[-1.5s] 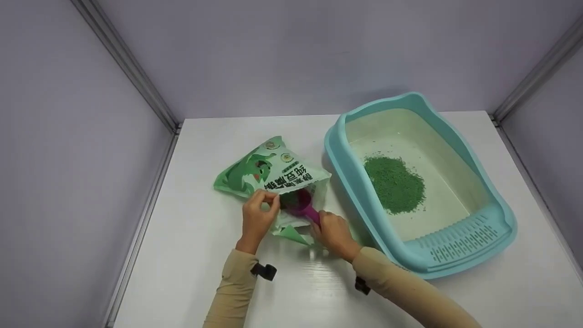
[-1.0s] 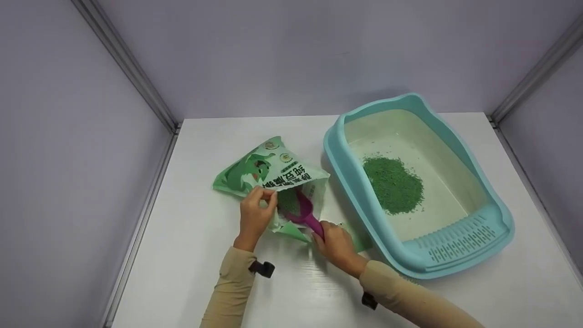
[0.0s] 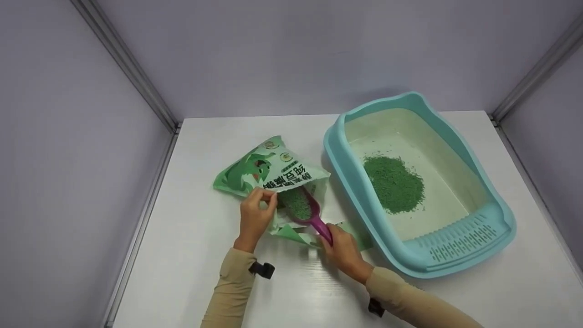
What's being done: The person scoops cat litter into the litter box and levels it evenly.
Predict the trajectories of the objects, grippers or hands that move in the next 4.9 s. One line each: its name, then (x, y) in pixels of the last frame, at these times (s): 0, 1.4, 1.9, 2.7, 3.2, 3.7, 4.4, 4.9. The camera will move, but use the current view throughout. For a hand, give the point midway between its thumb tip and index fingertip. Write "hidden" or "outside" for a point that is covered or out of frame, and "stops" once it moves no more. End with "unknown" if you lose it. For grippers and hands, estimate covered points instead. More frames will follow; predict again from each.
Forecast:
magenta plastic scoop: (309, 214) (321, 222) (323, 223) (325, 224) (328, 222) (332, 217) (339, 212) (348, 204)
right hand: (323, 232) (339, 241) (341, 243) (345, 243) (350, 241) (353, 237) (361, 233) (369, 227)

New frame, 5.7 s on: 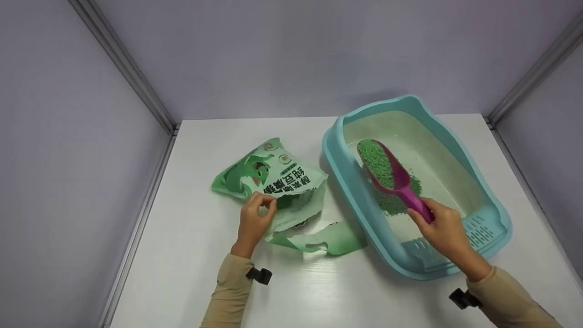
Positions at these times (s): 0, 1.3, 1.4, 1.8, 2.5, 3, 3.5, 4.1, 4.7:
magenta plastic scoop: (394, 180) (402, 188) (402, 189) (402, 194) (403, 193) (405, 191) (412, 189) (421, 184) (420, 180)
right hand: (410, 205) (419, 209) (418, 210) (418, 212) (421, 207) (426, 205) (434, 202) (452, 198) (438, 194)

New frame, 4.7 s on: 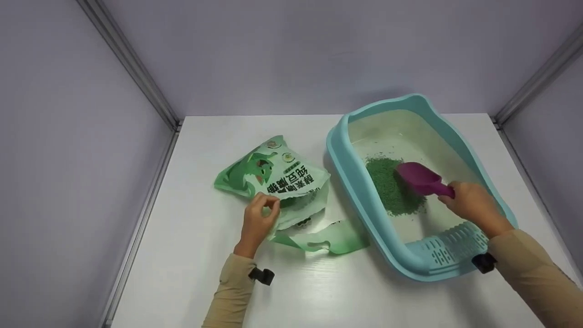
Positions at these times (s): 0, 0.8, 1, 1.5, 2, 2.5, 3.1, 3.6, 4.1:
magenta plastic scoop: (425, 181) (414, 188) (413, 196) (412, 190) (402, 183) (427, 177) (424, 192) (431, 196) (409, 206)
right hand: (443, 195) (428, 202) (429, 207) (429, 203) (426, 195) (446, 196) (448, 207) (456, 207) (435, 215)

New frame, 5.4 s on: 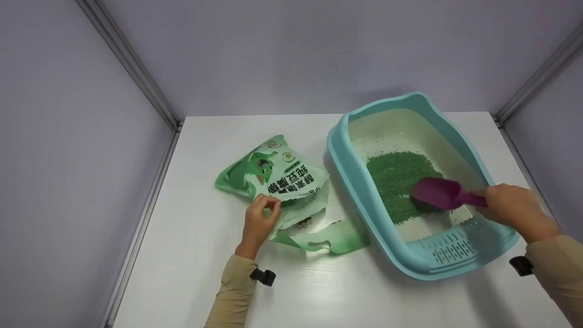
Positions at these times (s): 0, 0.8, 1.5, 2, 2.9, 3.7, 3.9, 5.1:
magenta plastic scoop: (445, 195) (460, 194) (414, 197) (418, 184) (405, 191) (406, 203) (402, 193) (400, 189)
right hand: (473, 204) (483, 205) (435, 207) (431, 199) (427, 201) (430, 207) (424, 201) (418, 200)

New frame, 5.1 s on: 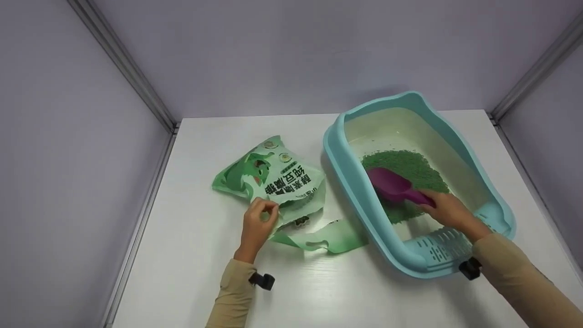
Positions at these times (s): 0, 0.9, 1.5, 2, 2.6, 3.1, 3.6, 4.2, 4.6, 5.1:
magenta plastic scoop: (396, 188) (406, 185) (398, 182) (388, 184) (360, 202) (354, 213) (344, 241) (349, 243) (358, 241) (358, 241)
left hand: (280, 205) (279, 206) (276, 210) (274, 219) (273, 227) (274, 229) (272, 227) stops
right hand: (415, 199) (428, 204) (419, 207) (410, 215) (386, 232) (379, 242) (369, 266) (374, 267) stops

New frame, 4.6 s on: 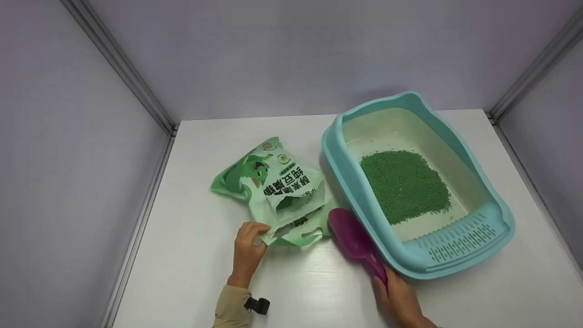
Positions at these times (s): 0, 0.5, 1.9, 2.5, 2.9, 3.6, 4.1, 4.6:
left hand: (267, 230) (267, 231) (268, 230) (267, 231) (268, 229) (267, 229) (265, 231) (253, 234)
right hand: (378, 269) (375, 271) (376, 277) (360, 256) (345, 229) (331, 181) (327, 178) (330, 171)

